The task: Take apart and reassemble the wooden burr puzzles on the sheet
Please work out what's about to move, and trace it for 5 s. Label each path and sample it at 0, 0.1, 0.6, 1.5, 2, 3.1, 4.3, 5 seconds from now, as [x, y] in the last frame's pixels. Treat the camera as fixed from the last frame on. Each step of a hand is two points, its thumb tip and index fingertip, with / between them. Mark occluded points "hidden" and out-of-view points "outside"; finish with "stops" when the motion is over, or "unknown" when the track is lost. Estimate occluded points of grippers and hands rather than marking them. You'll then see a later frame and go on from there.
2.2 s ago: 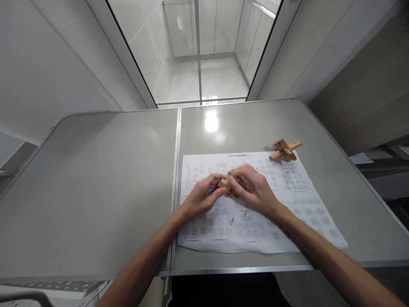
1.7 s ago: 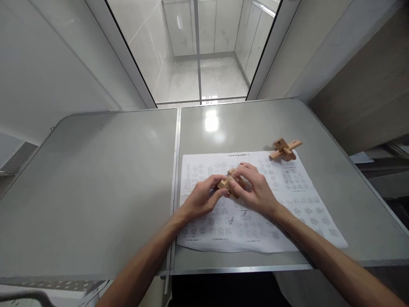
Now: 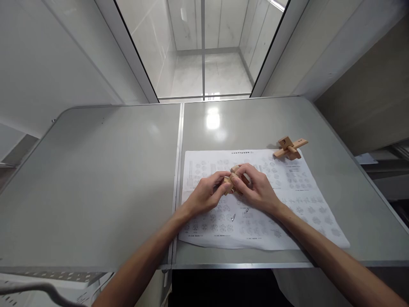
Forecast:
small light wooden burr puzzle: [231, 181] [231, 181] [231, 182] [218, 180] [220, 182] [224, 184] [221, 177] [218, 175]
light wooden puzzle block: hidden hidden hidden [237, 173] [237, 173] [236, 177] [238, 166] [246, 177]
left hand: [231, 185]/[235, 179] [230, 185]/[235, 179] [230, 184]/[234, 177] [215, 166]/[222, 172] [218, 168]/[224, 175] [224, 172]/[229, 176] [219, 167]/[221, 172] [222, 170]/[221, 169]
right hand: [233, 177]/[239, 184] [233, 178]/[239, 185] [233, 178]/[237, 183] [235, 176]/[236, 169] [236, 178]/[234, 173] [238, 178]/[233, 178] [246, 162]/[236, 162] [248, 162]/[235, 168]

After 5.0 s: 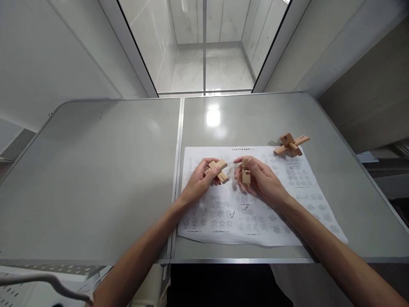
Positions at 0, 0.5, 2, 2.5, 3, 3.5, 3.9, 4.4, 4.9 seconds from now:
small light wooden burr puzzle: [218, 171] [219, 170] [227, 174] [230, 179] [231, 182] [233, 186] [228, 181] stops
light wooden puzzle block: [246, 173] [241, 169] [241, 183] hidden hidden hidden hidden hidden hidden
left hand: [222, 166]/[221, 165] [222, 165]/[220, 164] [234, 189]/[229, 162] [231, 193]/[233, 167] [233, 195]/[238, 172] [237, 197]/[241, 178] [239, 196]/[236, 170] [242, 202]/[238, 173] [236, 194]/[238, 169]
right hand: [249, 158]/[235, 164] [242, 174]/[232, 154] [241, 192]/[230, 174] [234, 190]/[231, 177] [231, 191]/[231, 179] [228, 203]/[226, 177] [237, 176]/[234, 174] [238, 179]/[240, 186] [236, 174]/[245, 193]

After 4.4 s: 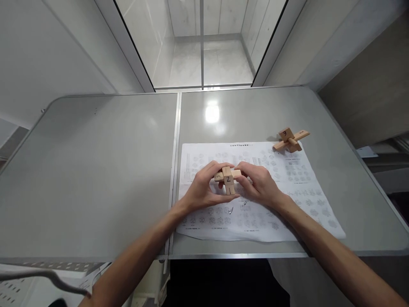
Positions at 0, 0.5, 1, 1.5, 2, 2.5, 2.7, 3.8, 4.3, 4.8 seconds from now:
small light wooden burr puzzle: [228, 178] [227, 179] [262, 138] [269, 141] stops
left hand: [240, 198]/[236, 169] [234, 190]/[235, 165] [218, 171]/[221, 159] [220, 173]/[226, 167] [221, 173]/[226, 173] stops
right hand: [235, 175]/[238, 182] [234, 171]/[243, 190] [266, 141]/[260, 152] [270, 139]/[267, 147] [229, 171]/[232, 176] stops

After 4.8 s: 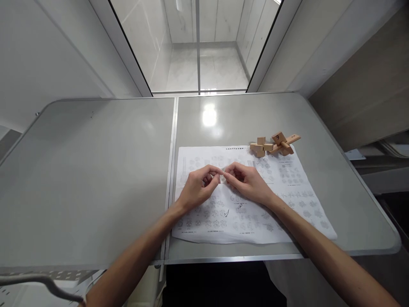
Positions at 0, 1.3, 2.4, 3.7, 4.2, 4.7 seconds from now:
right hand: [223, 174]/[226, 180] [223, 174]/[225, 180] [223, 174]/[226, 180] [223, 175]/[226, 179] [289, 139]/[284, 155] [290, 142]/[292, 155]

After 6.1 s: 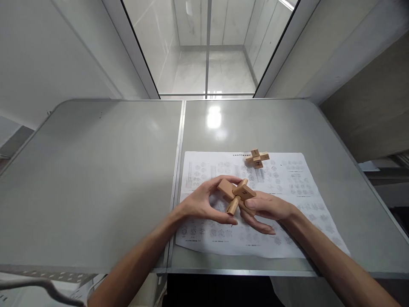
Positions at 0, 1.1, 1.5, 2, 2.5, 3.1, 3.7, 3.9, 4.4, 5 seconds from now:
brown wooden slat cross puzzle: [238, 197] [229, 188] [229, 188] [232, 190] stops
flat notched wooden slat: hidden [227, 186] [228, 186] [235, 184] [240, 162] [232, 169] [230, 170] [229, 171] [224, 171] [224, 171]
left hand: [237, 228]/[245, 183] [237, 209]/[232, 177] [238, 209]/[232, 178] [237, 209]/[232, 177] [239, 210]/[234, 176] [240, 213]/[236, 178] [240, 212]/[237, 177] [240, 213]/[238, 178] stops
right hand: [245, 205]/[256, 227] [238, 178]/[237, 184] [240, 177]/[238, 184] [248, 176]/[244, 182] [253, 165]/[251, 166] [240, 172]/[241, 173] [239, 174]/[239, 173] [237, 176]/[237, 177] stops

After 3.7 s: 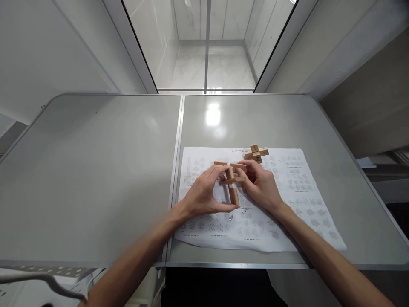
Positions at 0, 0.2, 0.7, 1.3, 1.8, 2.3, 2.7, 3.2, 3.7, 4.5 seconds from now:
brown wooden slat cross puzzle: [232, 183] [232, 184] [233, 183] [233, 184] [233, 184] [233, 184] [233, 183] [233, 185] [234, 188] [238, 193]
flat notched wooden slat: [229, 165] [227, 167] [223, 166] stops
left hand: [238, 207]/[236, 172] [238, 208]/[236, 173] [236, 207]/[237, 175] [237, 207]/[238, 175] [237, 208]/[237, 176] [239, 209]/[237, 176] [237, 207]/[237, 177] [240, 213]/[235, 180] [242, 220]/[236, 184] [246, 228]/[240, 184]
right hand: [237, 170]/[237, 169] [236, 171]/[235, 173] [234, 174]/[236, 177] [235, 174]/[236, 176] [235, 174]/[237, 175] [253, 170]/[240, 172] [238, 182]/[236, 180] [240, 180]/[234, 179] [238, 180]/[234, 180] [242, 177]/[240, 179]

